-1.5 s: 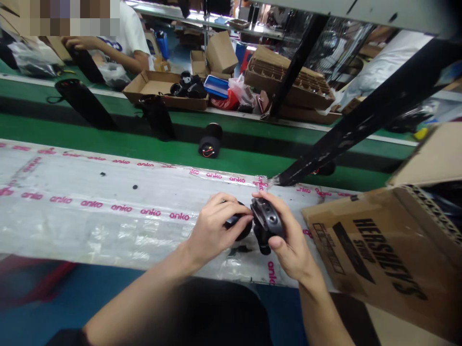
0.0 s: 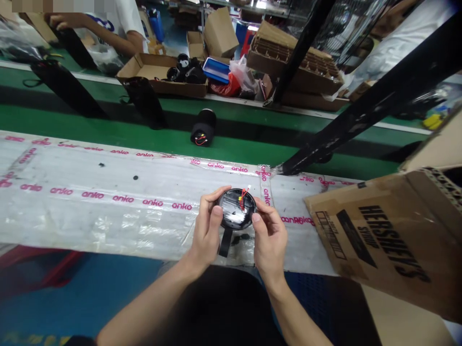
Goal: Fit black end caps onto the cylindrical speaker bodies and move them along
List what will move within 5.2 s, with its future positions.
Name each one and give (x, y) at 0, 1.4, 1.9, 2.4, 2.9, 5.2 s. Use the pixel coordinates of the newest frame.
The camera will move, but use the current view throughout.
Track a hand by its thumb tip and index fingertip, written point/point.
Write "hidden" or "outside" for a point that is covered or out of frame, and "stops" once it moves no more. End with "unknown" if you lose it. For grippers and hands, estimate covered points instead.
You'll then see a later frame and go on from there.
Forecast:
black cylindrical speaker body: (232, 215) (229, 211) (236, 211) (225, 193) (229, 119) (201, 111)
black end cap with strap: (237, 208) (231, 204) (240, 204) (230, 185) (231, 106) (200, 92)
black cylindrical speaker body: (204, 128) (204, 128) (204, 128) (184, 120) (179, 122) (301, 248)
left hand: (219, 207)/(226, 193) (219, 188)/(236, 184) (220, 188)/(236, 184) (188, 129)/(179, 120) (186, 136)/(171, 108) (259, 223)/(249, 225)
right hand: (254, 212)/(253, 202) (251, 200)/(247, 195) (249, 228)/(251, 194) (221, 206)/(221, 172) (216, 115)/(219, 109) unknown

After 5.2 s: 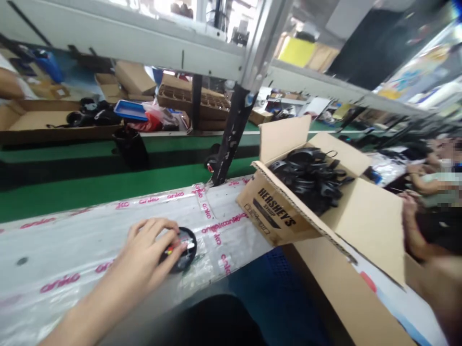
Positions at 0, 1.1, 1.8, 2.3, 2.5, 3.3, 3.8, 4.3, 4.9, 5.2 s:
black cylindrical speaker body: (180, 250) (150, 254) (139, 254) (138, 254) (138, 255) (141, 258) (144, 263) (146, 257) (129, 264) (124, 268)
black end cap with strap: hidden (234, 315) (197, 224) (175, 236) (175, 238) (172, 243) (172, 247) (169, 250) (153, 257) (153, 256)
left hand: (182, 243)/(177, 249) (167, 246)/(162, 249) (161, 243)/(164, 243) (159, 242)/(161, 242) (158, 241)/(159, 242) (158, 248)/(161, 249) (160, 246)/(164, 249) (165, 246)/(160, 254) (147, 252)/(148, 253) (142, 253)/(146, 249)

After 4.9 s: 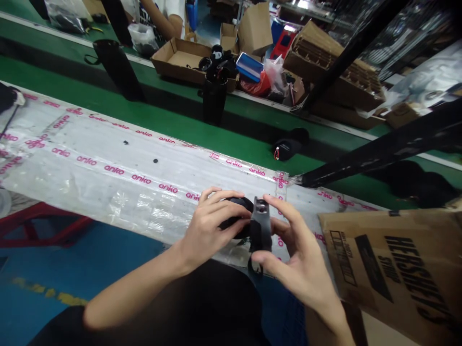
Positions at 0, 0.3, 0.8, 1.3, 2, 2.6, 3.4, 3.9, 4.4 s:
black end cap with strap: (261, 227) (256, 224) (256, 215) (271, 219) (282, 219) (261, 212) (263, 206) (264, 211) (254, 217)
left hand: (245, 214)/(249, 217) (241, 212)/(247, 212) (217, 202)/(241, 196) (236, 224)/(255, 218) (245, 214)/(253, 204) (228, 208)/(237, 193) (220, 213)/(224, 202) (228, 203)/(245, 191) (230, 206)/(248, 196)
right hand: (251, 250)/(267, 197) (250, 250)/(264, 197) (227, 234)/(250, 193) (235, 246)/(268, 198) (231, 241)/(261, 195) (252, 230)/(260, 199) (258, 220)/(256, 209) (260, 218)/(260, 205) (244, 240)/(260, 208)

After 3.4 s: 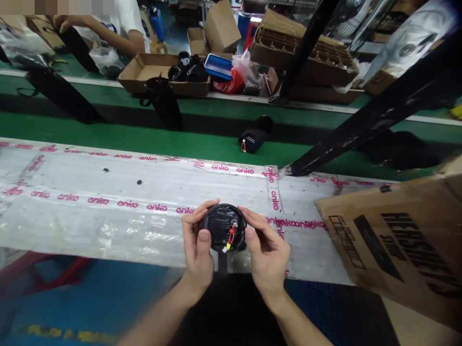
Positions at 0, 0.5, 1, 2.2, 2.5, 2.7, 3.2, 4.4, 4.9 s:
black cylindrical speaker body: (224, 233) (223, 238) (218, 242) (192, 103) (194, 100) (193, 101) (178, 107) stops
black end cap with strap: (225, 228) (224, 233) (219, 239) (190, 86) (191, 86) (190, 83) (173, 85) stops
black cylindrical speaker body: (256, 135) (256, 135) (256, 135) (256, 135) (256, 135) (256, 135) (241, 116) (249, 207) (244, 217)
left hand: (201, 231)/(207, 216) (208, 219)/(227, 200) (211, 222)/(231, 204) (207, 123)/(192, 103) (197, 100)/(191, 98) (196, 115)/(190, 113) (242, 138)/(228, 106) (247, 225)/(236, 187) (239, 235)/(229, 198)
right hand: (245, 229)/(241, 217) (247, 226)/(244, 212) (236, 252)/(245, 215) (254, 212)/(251, 217) (256, 211)/(254, 217) (257, 211)/(253, 216) (261, 208)/(255, 201) (249, 217)/(255, 192) (247, 228)/(255, 201)

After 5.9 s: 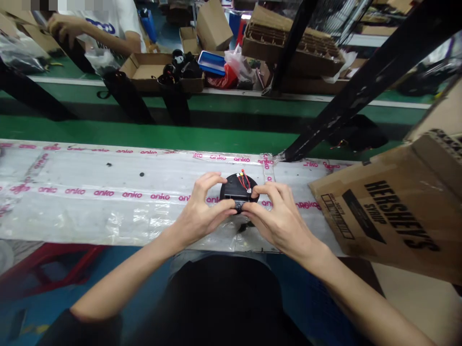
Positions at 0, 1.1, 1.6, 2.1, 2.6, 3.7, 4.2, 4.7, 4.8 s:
black cylindrical speaker body: (239, 193) (240, 194) (240, 193) (239, 194) (239, 194) (242, 196) (251, 193) (226, 182) (229, 183)
left hand: (231, 210)/(236, 206) (247, 182)/(254, 179) (242, 180)/(250, 176) (234, 178)/(228, 184) (230, 181)/(223, 193) (247, 182)/(244, 182) (264, 191)/(261, 182) (234, 178)/(224, 169) (236, 177)/(227, 172)
right hand: (249, 207)/(245, 207) (263, 176)/(261, 181) (248, 179)/(248, 180) (248, 179)/(252, 182) (248, 177)/(249, 184) (248, 183)/(250, 194) unknown

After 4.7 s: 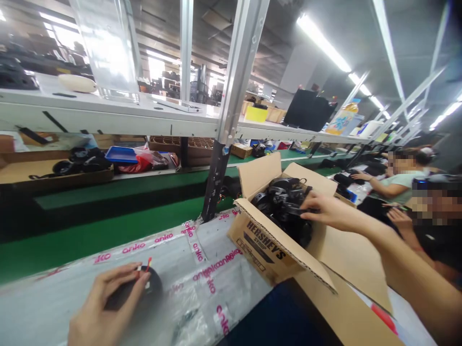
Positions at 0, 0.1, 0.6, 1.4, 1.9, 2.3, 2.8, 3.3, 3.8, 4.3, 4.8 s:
black cylindrical speaker body: (135, 290) (139, 289) (138, 297) (142, 296) (141, 295) (142, 293) (147, 291) (147, 292) (136, 298) (140, 295) (143, 297)
black end cap with strap: (295, 210) (305, 204) (196, 297) (182, 258) (167, 265) (160, 270) (167, 264) (166, 268) (162, 266) (168, 265) (160, 273)
left hand: (144, 279)/(134, 272) (146, 277)/(137, 274) (151, 273)/(146, 276) (157, 274)/(155, 276) (157, 276)/(154, 276) (151, 271)/(150, 274) (151, 273)/(152, 274) (153, 273)/(152, 279) (147, 275)/(147, 273) (152, 274)/(149, 275) (150, 278)/(155, 279)
right hand: (300, 209)/(301, 216) (318, 212)/(315, 215) (198, 317)/(194, 307) (194, 240)/(174, 237) (178, 254)/(160, 249) (167, 273)/(156, 250) (175, 247)/(160, 249) (170, 260)/(162, 250) (166, 251)/(152, 245) (175, 250)/(162, 245) (165, 276)/(155, 253)

